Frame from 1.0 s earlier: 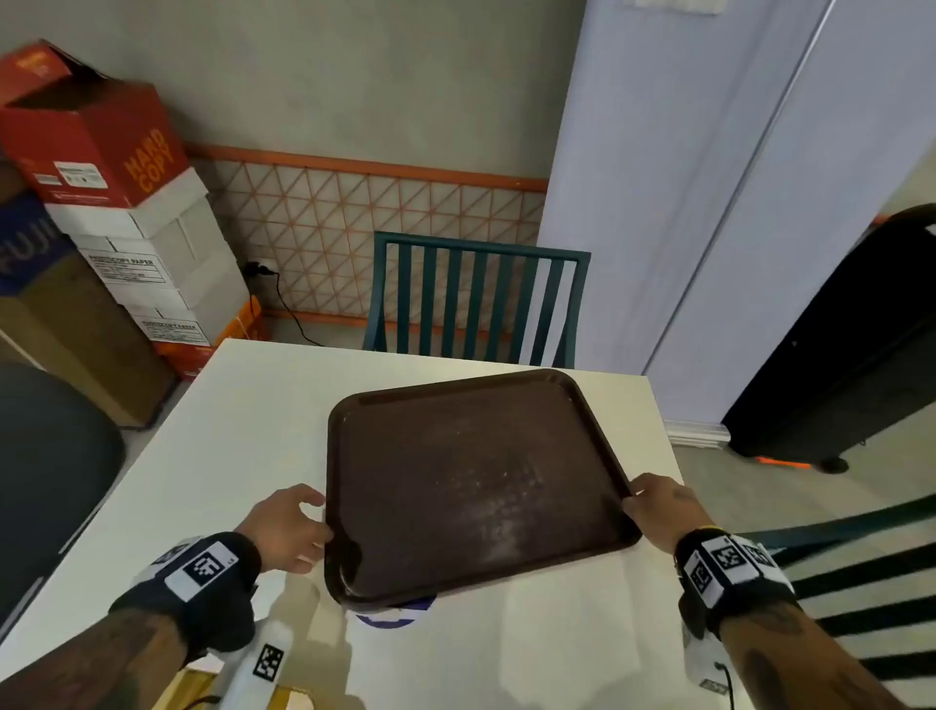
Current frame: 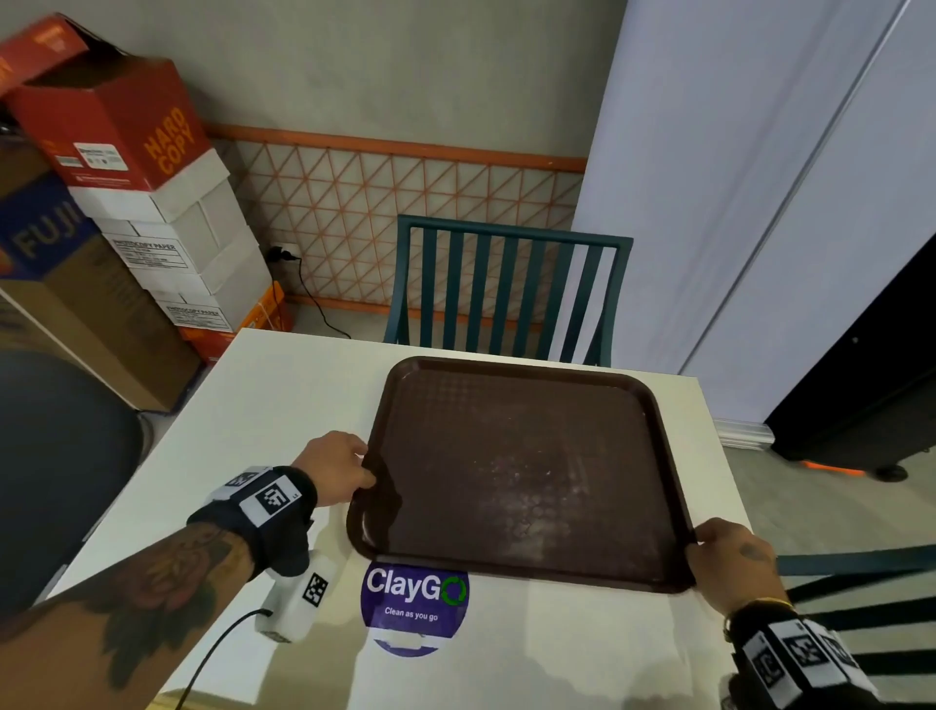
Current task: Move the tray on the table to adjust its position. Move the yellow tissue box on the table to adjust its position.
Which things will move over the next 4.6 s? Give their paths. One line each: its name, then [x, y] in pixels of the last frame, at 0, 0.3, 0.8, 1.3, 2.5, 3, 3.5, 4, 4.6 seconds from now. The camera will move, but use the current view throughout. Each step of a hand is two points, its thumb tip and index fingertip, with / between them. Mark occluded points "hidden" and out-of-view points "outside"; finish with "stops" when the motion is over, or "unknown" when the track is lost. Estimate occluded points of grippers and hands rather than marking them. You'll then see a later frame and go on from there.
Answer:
brown plastic tray: [522, 468] [523, 466] [504, 449] [501, 449] [498, 448] [507, 451] stops
yellow tissue box: outside outside outside outside outside outside outside [225, 663] [238, 494]
left hand: [374, 481]/[364, 455] [350, 510]/[361, 485] [336, 484]/[346, 464] [331, 486]/[346, 466] [333, 478]/[328, 456] [155, 655]/[189, 575] outside outside/[127, 617] [61, 575]/[161, 434]
right hand: [701, 553]/[688, 547] [696, 553]/[683, 549] [666, 529]/[652, 525] [665, 527]/[654, 523] [667, 523]/[680, 521] [392, 681]/[410, 635] outside outside/[151, 638] [168, 587]/[180, 448]

